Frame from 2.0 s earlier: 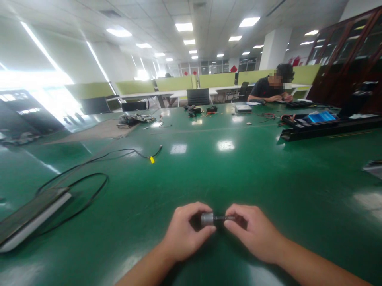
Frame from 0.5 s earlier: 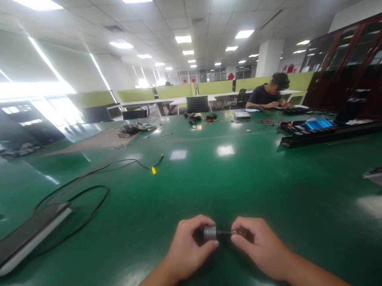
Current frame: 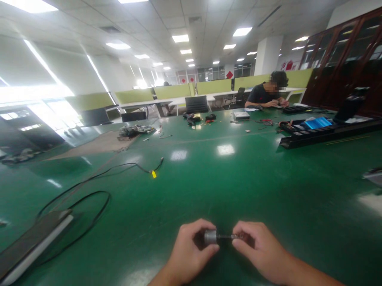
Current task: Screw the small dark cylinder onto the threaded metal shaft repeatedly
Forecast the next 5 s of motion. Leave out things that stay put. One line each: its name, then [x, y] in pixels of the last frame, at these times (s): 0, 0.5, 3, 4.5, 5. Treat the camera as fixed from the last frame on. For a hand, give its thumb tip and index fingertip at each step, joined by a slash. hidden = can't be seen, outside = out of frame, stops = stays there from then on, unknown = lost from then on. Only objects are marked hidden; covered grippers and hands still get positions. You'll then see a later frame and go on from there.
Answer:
metal shaft with dark cylinder: [215, 237] [217, 236] outside outside outside
left hand: [219, 247]/[216, 234] [219, 246]/[217, 235] [196, 281]/[196, 249] unknown
right hand: [233, 242]/[237, 247] [235, 241]/[237, 247] [234, 262]/[227, 255] [242, 269]/[228, 260] [242, 279]/[228, 263]

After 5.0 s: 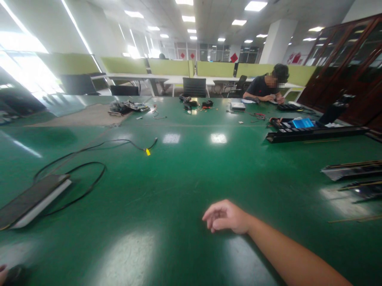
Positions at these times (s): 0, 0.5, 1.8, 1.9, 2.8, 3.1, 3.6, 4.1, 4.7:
metal shaft with dark cylinder: [97, 229] [134, 210] [203, 196] [203, 196] [205, 199] stops
right hand: [212, 230]/[204, 222] [221, 194]/[213, 191] [210, 204]/[209, 193] [210, 204]/[209, 194] [210, 205]/[208, 201] [210, 204]/[208, 202] [211, 203]/[209, 202] stops

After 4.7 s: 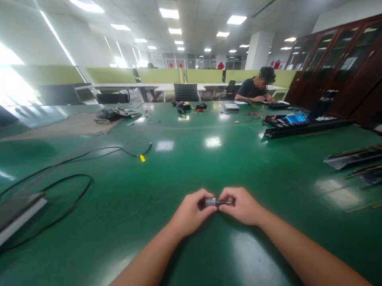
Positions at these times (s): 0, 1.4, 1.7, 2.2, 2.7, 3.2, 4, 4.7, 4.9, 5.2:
left hand: [215, 207]/[215, 201] [214, 205]/[213, 199] [214, 204]/[213, 198] [214, 205]/[213, 199] [213, 204]/[212, 197] [213, 203]/[211, 196] [212, 203]/[210, 195] stops

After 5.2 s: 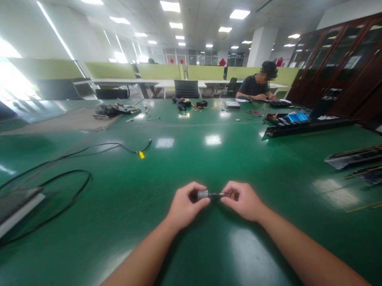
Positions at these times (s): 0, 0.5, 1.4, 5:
right hand: [223, 200]/[223, 198] [223, 199]/[224, 197] [223, 199]/[224, 196] [218, 229]/[207, 213]

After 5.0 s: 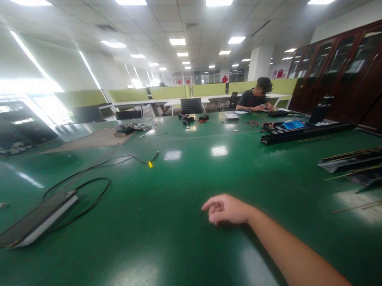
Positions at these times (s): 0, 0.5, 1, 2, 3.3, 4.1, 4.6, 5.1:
metal shaft with dark cylinder: hidden hidden [122, 221] [204, 204] [207, 206] stops
right hand: [210, 224]/[203, 212] [210, 224]/[203, 213] [210, 218]/[205, 209] [213, 210]/[206, 197] [213, 210]/[209, 204] [213, 210]/[211, 209] stops

